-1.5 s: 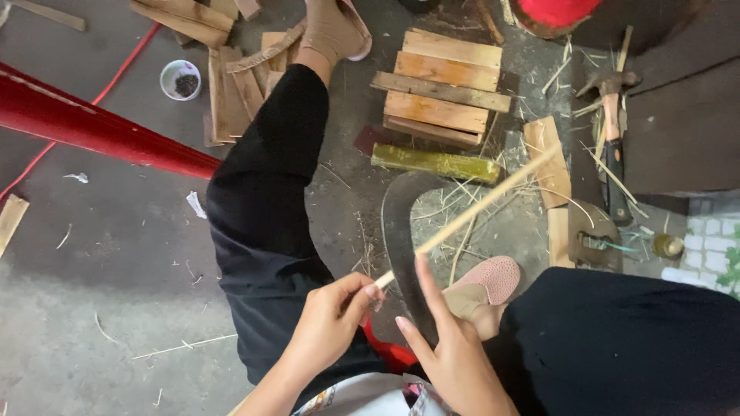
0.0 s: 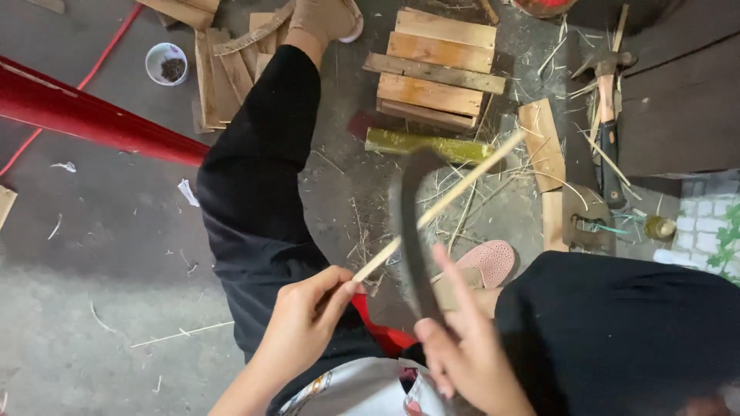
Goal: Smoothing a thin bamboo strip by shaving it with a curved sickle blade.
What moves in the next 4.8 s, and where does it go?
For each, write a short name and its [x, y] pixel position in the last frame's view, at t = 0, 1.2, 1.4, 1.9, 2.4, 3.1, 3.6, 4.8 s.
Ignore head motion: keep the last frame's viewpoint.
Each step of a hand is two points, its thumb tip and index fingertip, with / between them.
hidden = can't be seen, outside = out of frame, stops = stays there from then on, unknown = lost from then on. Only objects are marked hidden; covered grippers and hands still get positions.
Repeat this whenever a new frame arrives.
thin bamboo strip: [361, 275] [379, 288] [339, 286] [376, 285] [391, 279] [359, 261] [368, 280] [383, 296]
curved sickle: [419, 280] [395, 277] [575, 254] [400, 285] [378, 304] [414, 283] [406, 283] [397, 290]
left hand: [353, 290]/[358, 296] [366, 303]/[381, 303] [330, 301]/[340, 304] [375, 288]/[382, 295] [372, 302]/[391, 285] [352, 274]/[363, 277] [354, 294]/[364, 305] [381, 302]/[381, 311]
right hand: [424, 330]/[443, 250] [420, 320]/[427, 269] [563, 289]/[575, 240] [407, 322]/[411, 258] [385, 346]/[393, 282] [422, 336]/[428, 264] [413, 329]/[424, 253] [404, 330]/[413, 270]

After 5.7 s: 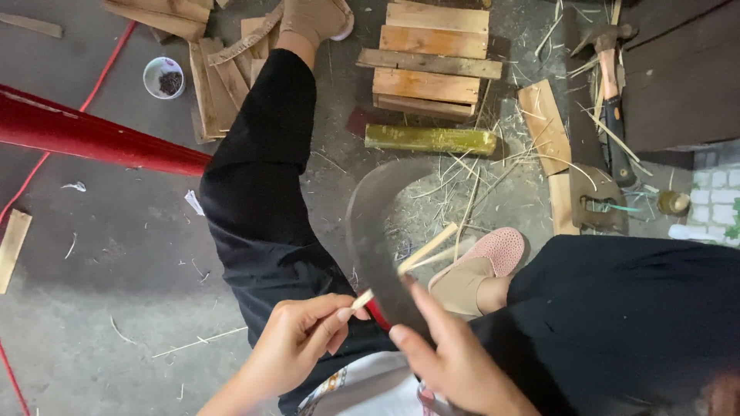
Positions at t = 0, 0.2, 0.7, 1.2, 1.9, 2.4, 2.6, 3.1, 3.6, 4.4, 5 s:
thin bamboo strip: [358, 303] [354, 303] [370, 290] [394, 300] [351, 274] [371, 273] [377, 286] [333, 286] [359, 287] [379, 260] [434, 237]
curved sickle: [390, 291] [395, 286] [395, 290] [372, 311] [432, 274] [361, 308] [385, 294] [502, 255] [429, 276] [418, 283] [432, 273]
left hand: [344, 315]/[362, 321] [339, 314]/[358, 320] [367, 293]/[373, 302] [368, 320]/[371, 323] [344, 285]/[355, 292] [347, 299]/[346, 301] [355, 296]/[364, 304] [326, 296]/[333, 308] [387, 282]/[399, 277] [360, 273]/[364, 286] [321, 262]/[302, 213]
right hand: [404, 338]/[402, 283] [407, 334]/[406, 286] [402, 328]/[404, 263] [391, 357]/[392, 291] [443, 320]/[447, 254] [384, 353]/[406, 269] [400, 335]/[422, 258] [493, 284]/[524, 219] [432, 309]/[424, 237] [410, 328]/[408, 245] [436, 291]/[421, 233]

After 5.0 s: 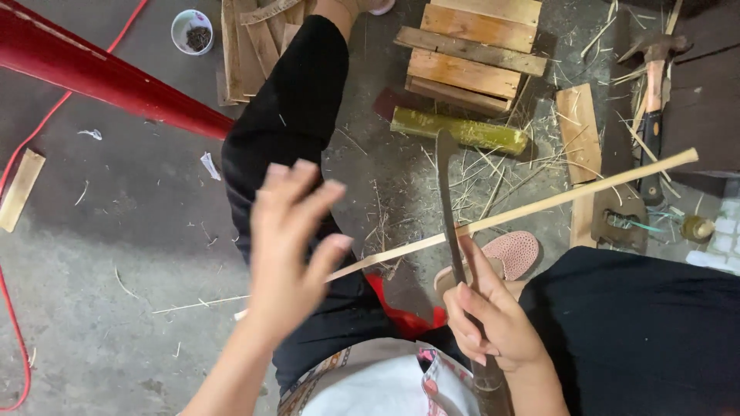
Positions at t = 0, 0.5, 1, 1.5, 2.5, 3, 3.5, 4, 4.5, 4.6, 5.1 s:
thin bamboo strip: [465, 230] [295, 253] [334, 252] [419, 276] [447, 269] [453, 269] [456, 275] [453, 279] [443, 273] [421, 284] [239, 374]
curved sickle: [458, 266] [476, 256] [464, 273] [538, 291] [584, 283] [562, 270] [580, 277] [607, 290] [618, 306] [597, 290] [445, 269]
left hand: [348, 240]/[336, 188] [333, 241]/[333, 239] [325, 268]/[329, 262] [389, 409]/[403, 372] [258, 118]/[224, 100] [265, 246]/[259, 248] [384, 269]/[379, 257] [166, 158]/[124, 130] [250, 314]/[270, 307] [298, 380]/[259, 326] [344, 333]/[349, 325]
right hand: [462, 284]/[450, 224] [476, 336]/[447, 234] [472, 284]/[433, 238] [551, 289]/[498, 260] [595, 302]/[539, 261] [569, 298]/[522, 266] [587, 313]/[535, 270] [623, 334]/[557, 276] [629, 341]/[563, 279] [605, 339]/[541, 280] [452, 320]/[401, 251]

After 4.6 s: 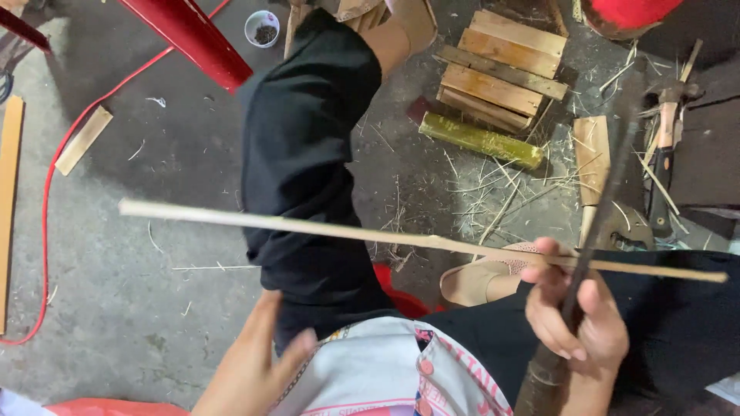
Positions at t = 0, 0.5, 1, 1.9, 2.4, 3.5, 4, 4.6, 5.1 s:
thin bamboo strip: [437, 243] [276, 294] [389, 216] [391, 238] [422, 188] [397, 236] [391, 211] [394, 191] [440, 186]
curved sickle: [587, 248] [460, 225] [412, 234] [422, 245] [406, 210] [425, 232] [419, 217] stops
left hand: [308, 342]/[278, 291] [368, 274]/[373, 267] [364, 233]/[377, 245] [363, 254]/[386, 260] [391, 208]/[405, 208] [382, 254]/[380, 260] [386, 224]/[379, 235] [397, 191]/[417, 180] [411, 207]/[429, 206]
right hand: [593, 288]/[541, 244] [464, 260]/[422, 214] [426, 261]/[417, 214] [427, 271]/[427, 219] [407, 235]/[415, 177] [431, 295]/[439, 214] [424, 249]/[433, 193] [426, 263]/[442, 194] [427, 249]/[435, 196]

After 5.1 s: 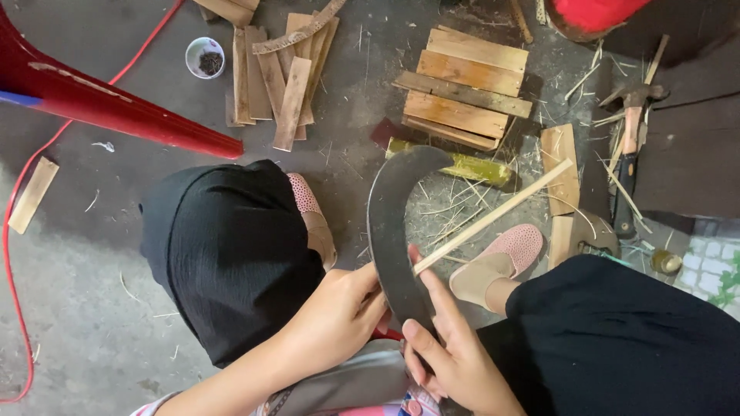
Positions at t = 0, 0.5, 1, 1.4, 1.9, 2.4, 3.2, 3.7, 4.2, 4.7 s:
thin bamboo strip: [417, 268] [395, 285] [351, 326] [370, 293] [403, 273] [392, 303] [374, 313] [407, 289] [347, 323] [414, 296]
curved sickle: [400, 285] [375, 302] [501, 267] [404, 305] [392, 300] [372, 322] [402, 307] [389, 313] [573, 260] [398, 315]
left hand: [389, 295]/[407, 289] [372, 311]/[370, 316] [338, 345]/[346, 350] [365, 306]/[376, 300] [379, 302]/[392, 289] [361, 340]/[368, 348] [367, 324]/[381, 322] [376, 318]/[385, 323] [333, 345]/[354, 327] [379, 333]/[402, 323]
right hand: [408, 329]/[414, 260] [381, 340]/[390, 267] [493, 287]/[521, 234] [407, 363]/[420, 271] [397, 345]/[418, 268] [377, 369]/[390, 297] [408, 363]/[423, 285] [393, 355]/[406, 280] [560, 285]/[551, 280] [400, 360]/[410, 287]

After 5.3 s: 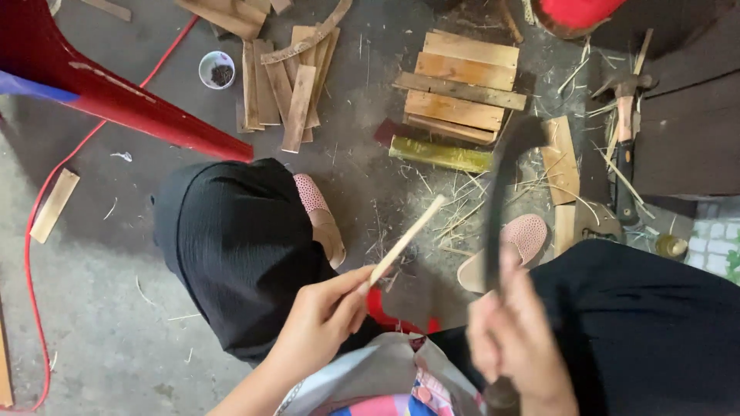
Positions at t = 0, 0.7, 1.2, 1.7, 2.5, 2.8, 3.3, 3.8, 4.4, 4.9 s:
thin bamboo strip: [372, 278] [417, 249] [369, 279] [380, 287] [378, 349] [377, 340] [371, 300] [378, 298] [394, 295] [397, 303]
curved sickle: [493, 254] [408, 281] [551, 235] [451, 292] [525, 312] [552, 297] [503, 283] [475, 280] [468, 284] [465, 275]
left hand: [362, 293]/[386, 273] [396, 276]/[415, 253] [360, 290]/[362, 304] [373, 302]/[376, 311] [357, 377]/[354, 339] [352, 366]/[350, 361] [356, 334]/[349, 334] [361, 341]/[354, 338] [366, 346]/[361, 342] [351, 356]/[350, 356]
right hand: [490, 300]/[492, 241] [409, 318]/[416, 252] [539, 251]/[550, 202] [443, 334]/[456, 257] [512, 360]/[523, 277] [547, 331]/[548, 266] [496, 313]/[514, 243] [474, 309]/[466, 245] [475, 296]/[469, 244] [469, 290]/[467, 240]

